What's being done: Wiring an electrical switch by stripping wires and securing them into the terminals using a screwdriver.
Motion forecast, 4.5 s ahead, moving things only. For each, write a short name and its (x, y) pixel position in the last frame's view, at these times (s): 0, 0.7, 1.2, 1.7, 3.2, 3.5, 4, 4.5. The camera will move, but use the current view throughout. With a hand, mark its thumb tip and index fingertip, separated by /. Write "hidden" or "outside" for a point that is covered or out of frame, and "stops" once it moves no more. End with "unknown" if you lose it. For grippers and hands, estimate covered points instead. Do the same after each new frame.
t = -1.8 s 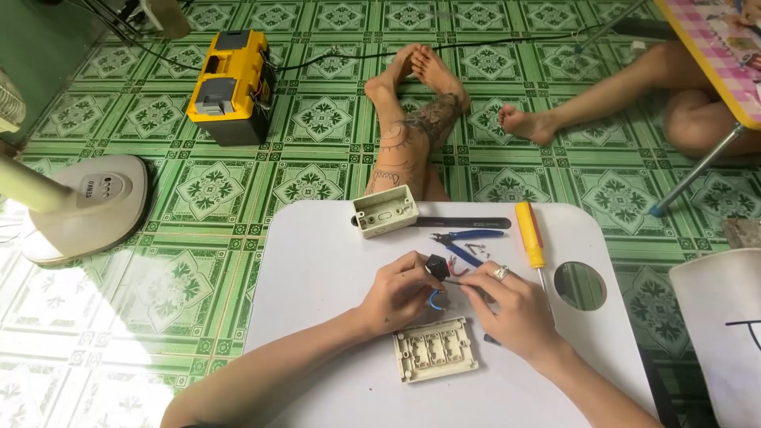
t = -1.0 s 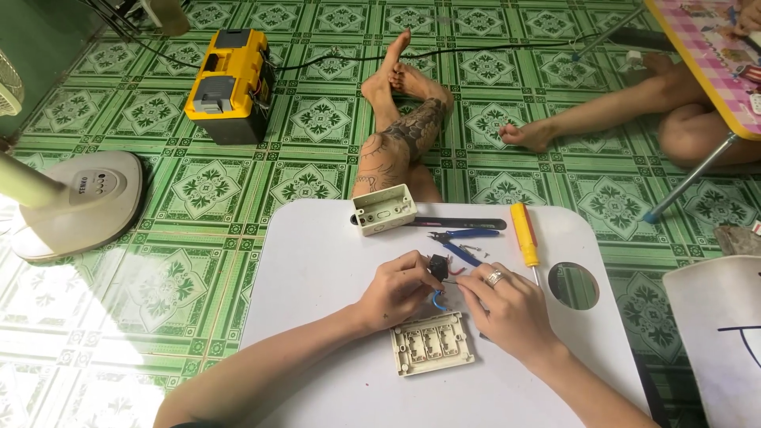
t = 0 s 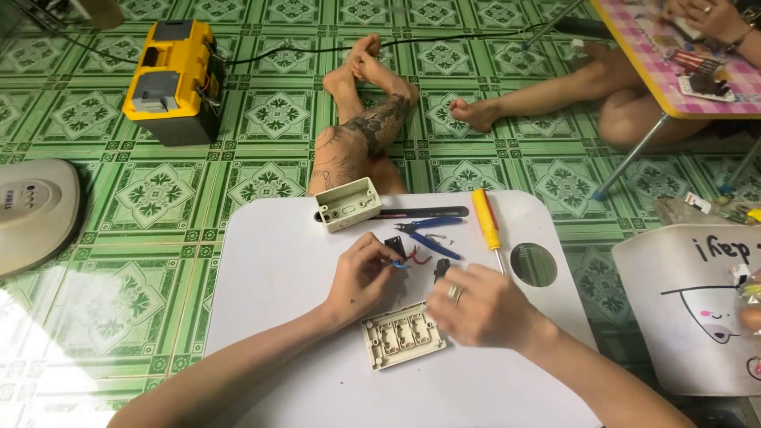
small green screwdriver: (454, 279) (493, 286) (455, 314) hidden (422, 266) stops
short blue wire: (400, 265) (396, 261) (397, 261) (391, 268) (402, 282) stops
right hand: (425, 309)/(438, 308) (488, 353)/(516, 340) (439, 360)/(467, 362) (435, 259)/(444, 256) (420, 266)/(418, 264) (448, 274)/(452, 272) (600, 177)/(650, 136) (426, 270)/(424, 266)

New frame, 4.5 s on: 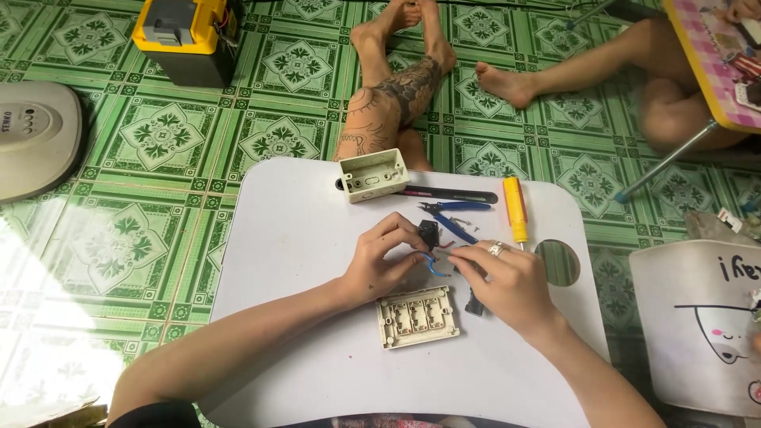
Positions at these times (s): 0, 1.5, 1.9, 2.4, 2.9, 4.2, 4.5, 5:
black switch module: (428, 233) (432, 248) (432, 243) (433, 238) (429, 233) (423, 241) stops
short blue wire: (430, 266) (437, 286) (438, 278) (441, 265) (439, 263) (425, 273) (433, 276) (433, 276)
left hand: (428, 252)/(424, 250) (430, 267)/(420, 273) (431, 264)/(425, 269) (431, 258)/(430, 239) (427, 248)/(419, 224) (427, 252)/(430, 237) stops
right hand: (453, 256)/(453, 252) (447, 261)/(453, 273) (454, 256)/(449, 265) (460, 258)/(454, 258) (464, 253)/(451, 248) (460, 255)/(457, 255) stops

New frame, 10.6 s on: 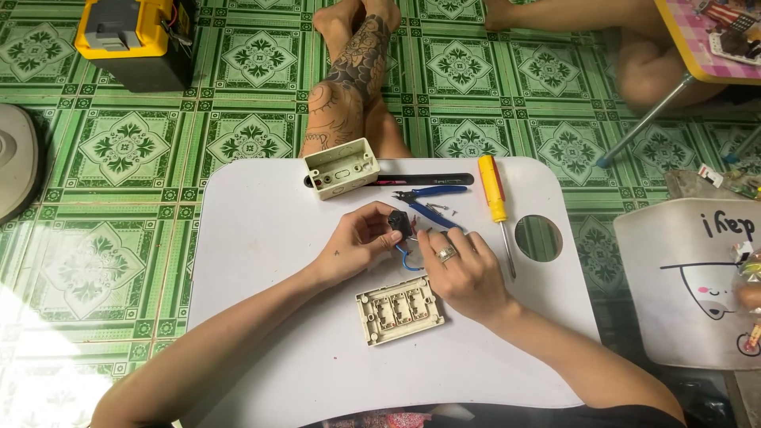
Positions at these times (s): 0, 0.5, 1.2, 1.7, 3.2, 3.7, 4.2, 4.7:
short blue wire: (405, 260) (407, 266) (409, 266) (409, 269) (414, 263) (414, 265) (418, 260) (413, 275)
left hand: (403, 236)/(406, 221) (410, 242)/(413, 226) (409, 245)/(411, 227) (406, 243)/(409, 225) (405, 249)/(406, 228) (408, 248)/(417, 226) (410, 251)/(417, 229) (403, 239)/(412, 218)
right hand: (431, 236)/(419, 236) (431, 239)/(421, 237) (438, 241)/(426, 241) (437, 243)/(428, 244) (430, 240)/(423, 242) (437, 241)/(425, 243) (417, 258)/(424, 255) (404, 279)/(416, 268)

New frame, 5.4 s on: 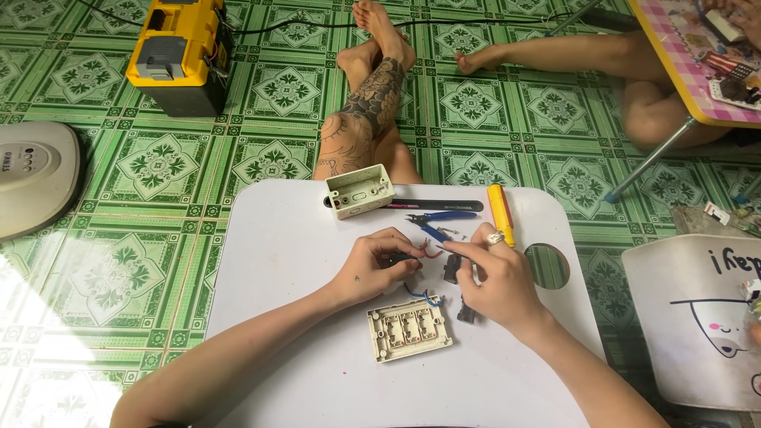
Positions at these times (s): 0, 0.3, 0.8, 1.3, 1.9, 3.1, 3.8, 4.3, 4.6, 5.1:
small green screwdriver: (461, 250) (473, 250) (449, 258) (447, 258) (445, 261) (430, 270) (437, 281) (435, 272) stops
right hand: (465, 259)/(450, 251) (461, 255)/(474, 231) (454, 261)/(463, 230) (445, 262)/(455, 234) (449, 263)/(459, 235) (436, 272)/(432, 255) (432, 284)/(417, 281) (437, 276)/(423, 269) stops

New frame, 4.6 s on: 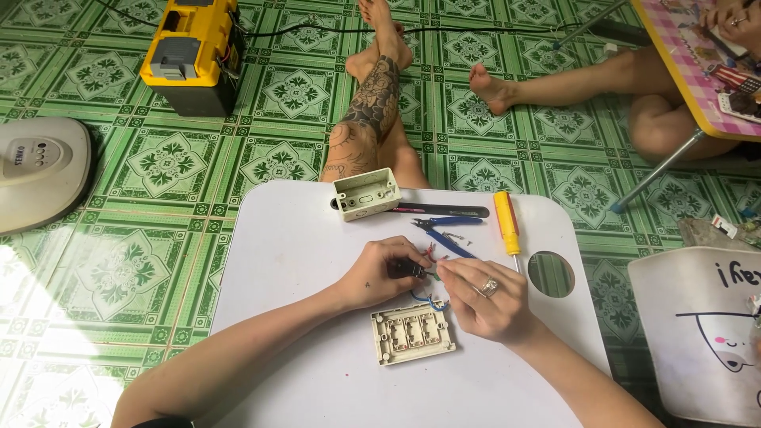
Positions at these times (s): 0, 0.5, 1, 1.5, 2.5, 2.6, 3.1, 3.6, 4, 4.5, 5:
black switch module: (407, 269) (407, 268) (406, 267) (404, 271) (408, 271) (407, 269) (406, 271) (400, 272) (379, 278) (390, 282) (380, 287)
small green screwdriver: (442, 277) (442, 277) (438, 275) (479, 260) (559, 232) (525, 239) (489, 258) (440, 314) (418, 312) (406, 326) (439, 296)
cream switch faceplate: (413, 334) (413, 334) (413, 334) (413, 334) (413, 334) (413, 334) (413, 334) (413, 334) (413, 334) (404, 346) (406, 352)
left hand: (422, 282)/(428, 268) (421, 281)/(427, 267) (421, 280)/(427, 265) (421, 285)/(427, 270) (425, 279)/(430, 272) (423, 280)/(429, 270) (427, 281)/(429, 271) (413, 285)/(417, 258) (379, 291)/(395, 273) (385, 293)/(405, 277) (381, 316)/(396, 282)
right hand: (445, 278)/(433, 271) (446, 280)/(432, 273) (443, 276)/(429, 269) (436, 292)/(429, 280) (547, 233)/(594, 181) (516, 240)/(563, 183) (470, 261)/(464, 240) (420, 320)/(408, 305) (420, 317)/(416, 306) (409, 328)/(401, 315) (434, 303)/(425, 290)

